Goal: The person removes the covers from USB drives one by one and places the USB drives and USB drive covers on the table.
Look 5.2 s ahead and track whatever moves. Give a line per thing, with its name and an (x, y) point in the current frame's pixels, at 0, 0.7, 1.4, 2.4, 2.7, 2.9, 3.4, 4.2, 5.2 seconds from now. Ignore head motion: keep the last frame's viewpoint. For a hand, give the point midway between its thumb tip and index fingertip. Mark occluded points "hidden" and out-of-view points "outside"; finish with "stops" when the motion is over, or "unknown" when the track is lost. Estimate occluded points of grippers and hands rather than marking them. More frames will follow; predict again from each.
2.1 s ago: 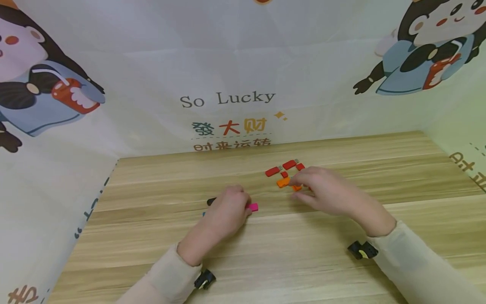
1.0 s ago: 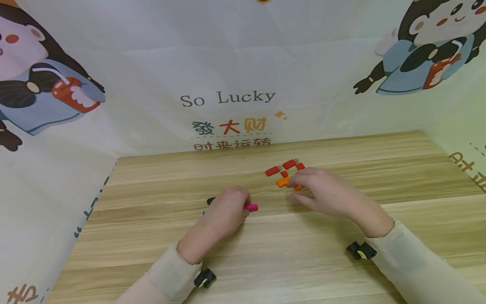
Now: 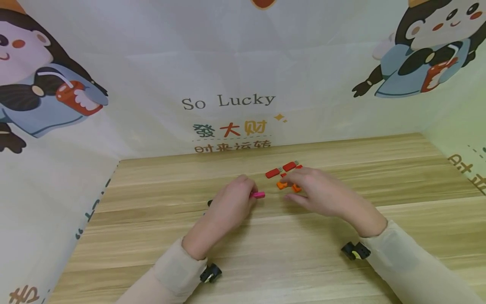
pink USB drive: (255, 195) (270, 186) (270, 184) stops
pink USB drive cover: (262, 194) (276, 185) (277, 183) stops
left hand: (250, 194) (263, 183) (266, 182) (268, 185) stops

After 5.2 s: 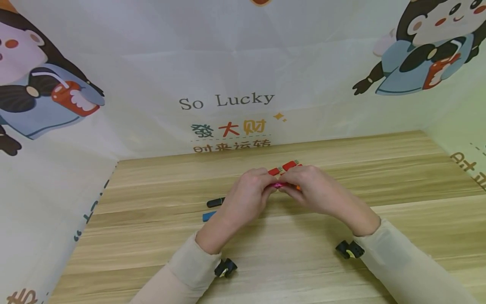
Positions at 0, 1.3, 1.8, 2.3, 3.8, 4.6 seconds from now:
pink USB drive: (273, 185) (270, 183) (267, 180) (256, 177) stops
pink USB drive cover: (280, 185) (285, 183) (285, 181) (287, 181) (297, 189) (298, 191)
left hand: (270, 183) (265, 184) (261, 179) (253, 176) (248, 175) (248, 174)
right hand: (269, 186) (272, 185) (273, 183) (275, 183) (287, 189) (288, 191)

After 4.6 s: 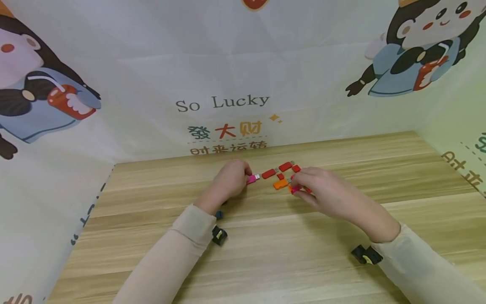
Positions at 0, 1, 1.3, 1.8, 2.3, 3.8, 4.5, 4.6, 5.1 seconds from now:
pink USB drive cover: (294, 191) (288, 190) (282, 187) (273, 184) (265, 182) (261, 183) stops
left hand: (245, 175) (243, 171) (240, 170) (237, 173) (233, 177) (216, 182) (212, 184) stops
right hand: (284, 191) (279, 190) (273, 188) (264, 184) (258, 182) (253, 182) (255, 179) (255, 178) (260, 178)

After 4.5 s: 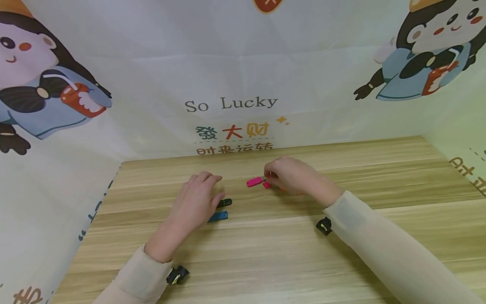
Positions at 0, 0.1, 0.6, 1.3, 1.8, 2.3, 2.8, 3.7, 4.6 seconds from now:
black USB drive: (222, 203) (222, 203) (222, 203) (222, 203) (221, 202) (221, 202) (221, 202) (222, 200) (238, 192)
black USB drive cover: (229, 202) (229, 202) (229, 202) (229, 202) (228, 201) (228, 202) (228, 202) (229, 200) (246, 192)
left hand: (218, 184) (218, 184) (219, 186) (218, 197) (220, 198) (219, 200) (219, 200) (219, 199) (234, 191)
right hand: (261, 180) (261, 179) (266, 179) (277, 187) (284, 191) (288, 194) (287, 195) (285, 192) (278, 187)

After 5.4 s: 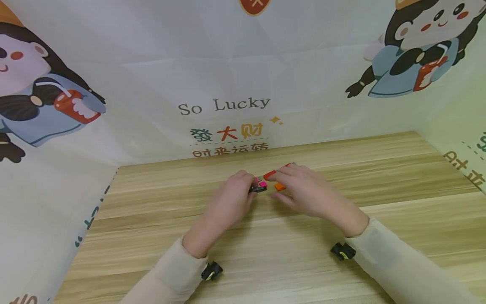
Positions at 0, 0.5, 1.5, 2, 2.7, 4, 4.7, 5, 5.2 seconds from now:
black USB drive: (255, 189) (264, 190) stops
black USB drive cover: (263, 188) (272, 188) (272, 189) (273, 188) (274, 190) stops
left hand: (249, 188) (257, 187) stops

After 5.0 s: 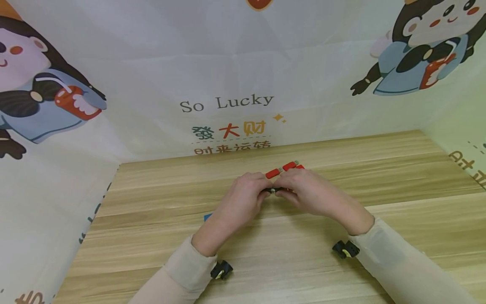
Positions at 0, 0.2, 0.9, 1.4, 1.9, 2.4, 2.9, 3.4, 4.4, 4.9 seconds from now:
black USB drive cover: (278, 189) (280, 188) (280, 187) (282, 187) (285, 186) (290, 189) (295, 193) stops
right hand: (266, 190) (269, 190) (270, 189) (273, 189) (276, 189) (281, 191) (284, 194) stops

